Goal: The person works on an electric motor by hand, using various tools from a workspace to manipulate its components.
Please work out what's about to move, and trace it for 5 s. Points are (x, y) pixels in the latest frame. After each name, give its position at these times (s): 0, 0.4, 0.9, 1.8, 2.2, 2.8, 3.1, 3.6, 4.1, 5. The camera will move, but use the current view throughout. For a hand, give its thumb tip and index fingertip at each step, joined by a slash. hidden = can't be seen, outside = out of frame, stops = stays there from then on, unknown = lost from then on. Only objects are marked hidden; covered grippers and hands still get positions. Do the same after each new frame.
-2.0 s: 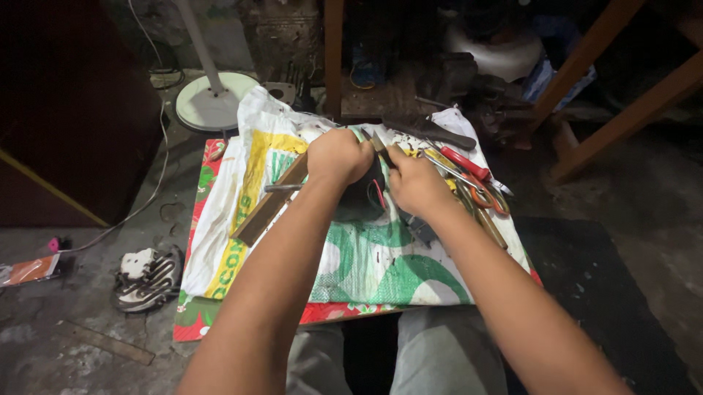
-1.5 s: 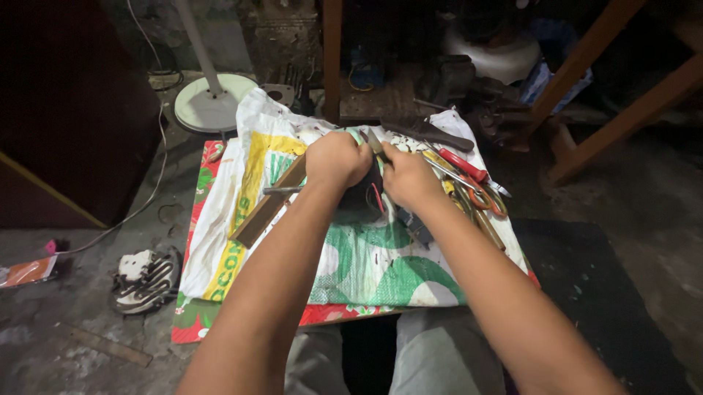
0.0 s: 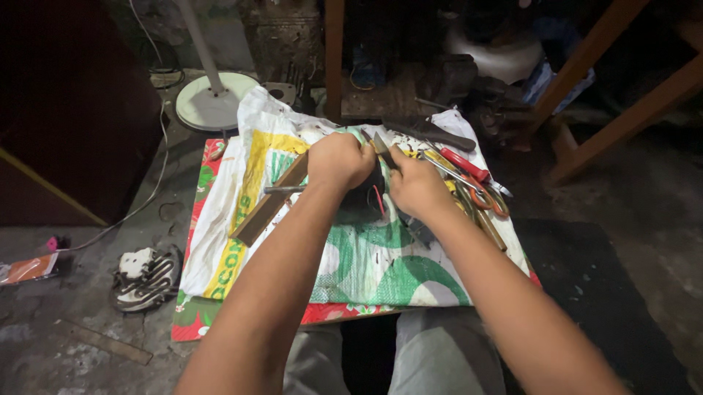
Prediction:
silver ring wrench: (451, 172) (451, 172) (451, 172) (451, 172) (451, 172) (449, 169) (451, 174) (463, 166) (471, 166) (460, 160)
flat metal blade: (384, 151) (386, 159) (382, 149) (401, 158) stops
right hand: (395, 171)/(390, 147) (398, 184)/(392, 158) (391, 171)/(388, 144) (437, 186)/(441, 170) (441, 192)/(443, 183) (470, 190)/(473, 180) (472, 191)/(483, 183) (481, 171)/(483, 173) (496, 174)/(493, 176) (416, 169)/(406, 160)

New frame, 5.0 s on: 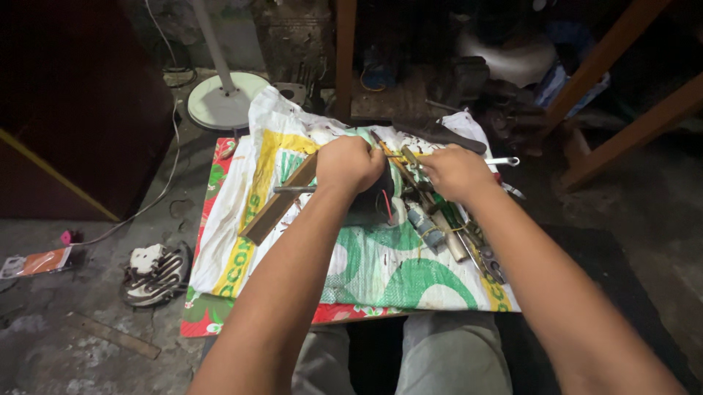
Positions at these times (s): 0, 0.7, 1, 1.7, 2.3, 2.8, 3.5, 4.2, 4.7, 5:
silver ring wrench: (483, 161) (472, 130) (404, 157) (405, 98) (409, 108) (403, 102) (401, 102) (396, 98) (398, 108) (403, 149)
right hand: (427, 170)/(418, 161) (411, 159)/(410, 153) (432, 160)/(425, 153) (403, 103)/(399, 100) (401, 116)/(395, 109) (397, 117)/(391, 110) (395, 118)/(388, 120) (390, 118)/(384, 121) (390, 127)/(384, 129) (388, 153)/(388, 153)

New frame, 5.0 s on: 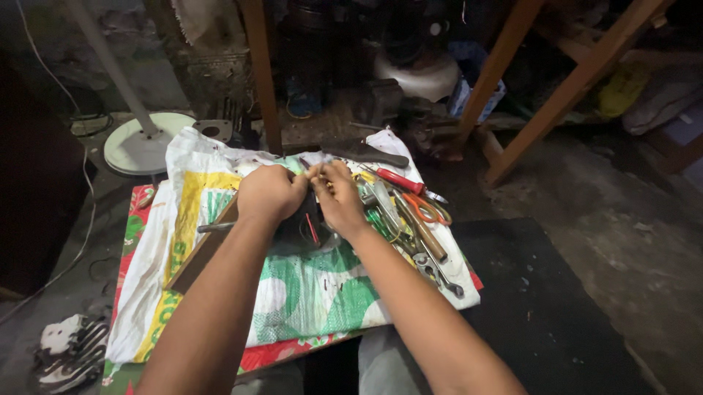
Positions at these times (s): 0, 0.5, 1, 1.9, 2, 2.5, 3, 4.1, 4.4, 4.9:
silver ring wrench: (326, 173) (344, 223) (349, 206) (358, 176) (358, 176) (358, 176) (358, 176) (358, 176) (352, 176) (355, 144)
right hand: (311, 180)/(311, 180) (358, 230)/(341, 225) (337, 176)/(337, 174) (313, 182)/(312, 177) (314, 182)/(313, 178) (315, 178)/(313, 181) (315, 179)/(315, 180) (327, 168)/(328, 173) (355, 189)/(364, 186) (347, 158)/(346, 154)

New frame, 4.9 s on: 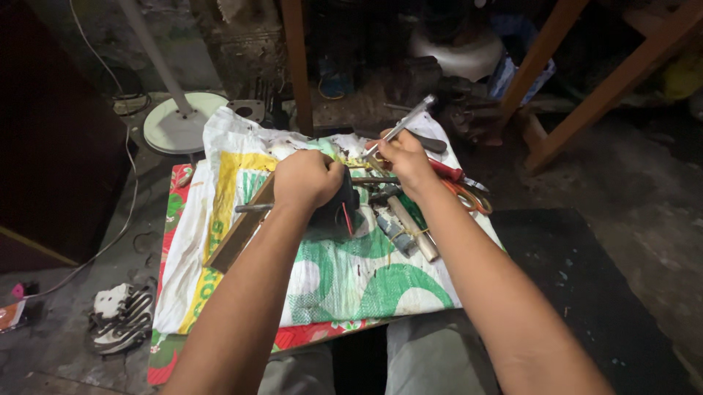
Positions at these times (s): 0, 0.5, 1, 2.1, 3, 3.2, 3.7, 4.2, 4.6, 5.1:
silver ring wrench: (397, 128) (406, 137) (369, 118) (393, 149) (418, 135) (425, 131) (416, 135) (405, 127) (395, 127) (371, 123)
right hand: (383, 143)/(382, 138) (385, 148)/(386, 142) (354, 136)/(355, 132) (397, 157)/(398, 152) (387, 173)/(382, 151) (405, 126)/(405, 130) (408, 118)/(398, 131) (396, 108)/(392, 110) (388, 107)/(385, 106) (369, 107)/(364, 105)

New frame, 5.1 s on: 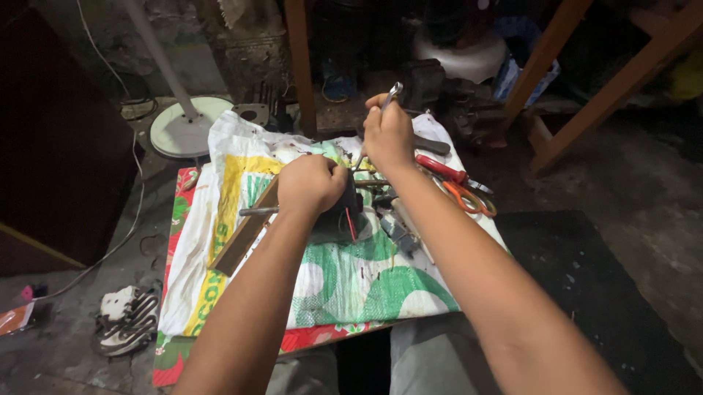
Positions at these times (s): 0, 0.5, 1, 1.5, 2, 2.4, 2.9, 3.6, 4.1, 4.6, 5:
silver ring wrench: (376, 125) (363, 119) (425, 195) (378, 154) (401, 170) (401, 170) (401, 170) (401, 170) (379, 174) (397, 171) (418, 113)
thin file with orange handle: (372, 182) (372, 182) (372, 182) (372, 182) (372, 182) (372, 182) (372, 182) (372, 182) (372, 182) (375, 173) (383, 155)
left hand: (342, 170)/(335, 178) (340, 170)/(333, 178) (343, 169)/(331, 177) (342, 170)/(334, 176) (323, 162)/(325, 162) (329, 164)/(326, 167) stops
right hand: (374, 109)/(369, 108) (354, 126)/(351, 122) (403, 191)/(394, 192) (371, 163)/(370, 153) (356, 167)/(352, 170) (353, 171)/(352, 171) (355, 173)/(355, 172) (385, 166)/(386, 157) (387, 174)/(385, 168) (405, 173)/(402, 173) (410, 132)/(403, 134)

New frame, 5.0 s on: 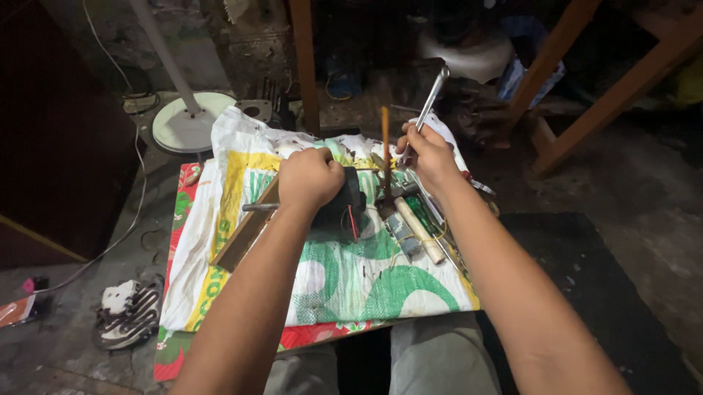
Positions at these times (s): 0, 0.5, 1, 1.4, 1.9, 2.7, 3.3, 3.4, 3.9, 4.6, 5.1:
silver ring wrench: (424, 113) (428, 128) (420, 140) (414, 131) (369, 117) (393, 123) (385, 111) (383, 107) (406, 143) (425, 137) (363, 114)
thin file with orange handle: (387, 154) (362, 158) (362, 158) (362, 158) (362, 158) (362, 158) (362, 158) (362, 158) (362, 158) (362, 158) hidden
right hand: (413, 131)/(405, 132) (406, 136)/(413, 131) (394, 153)/(408, 143) (389, 149)/(398, 137) (359, 139)/(363, 130) (358, 140)/(361, 135) (360, 139)/(365, 134) (357, 138)/(363, 132) (359, 163)/(366, 163) (384, 149)/(387, 140) (349, 135)/(348, 131)

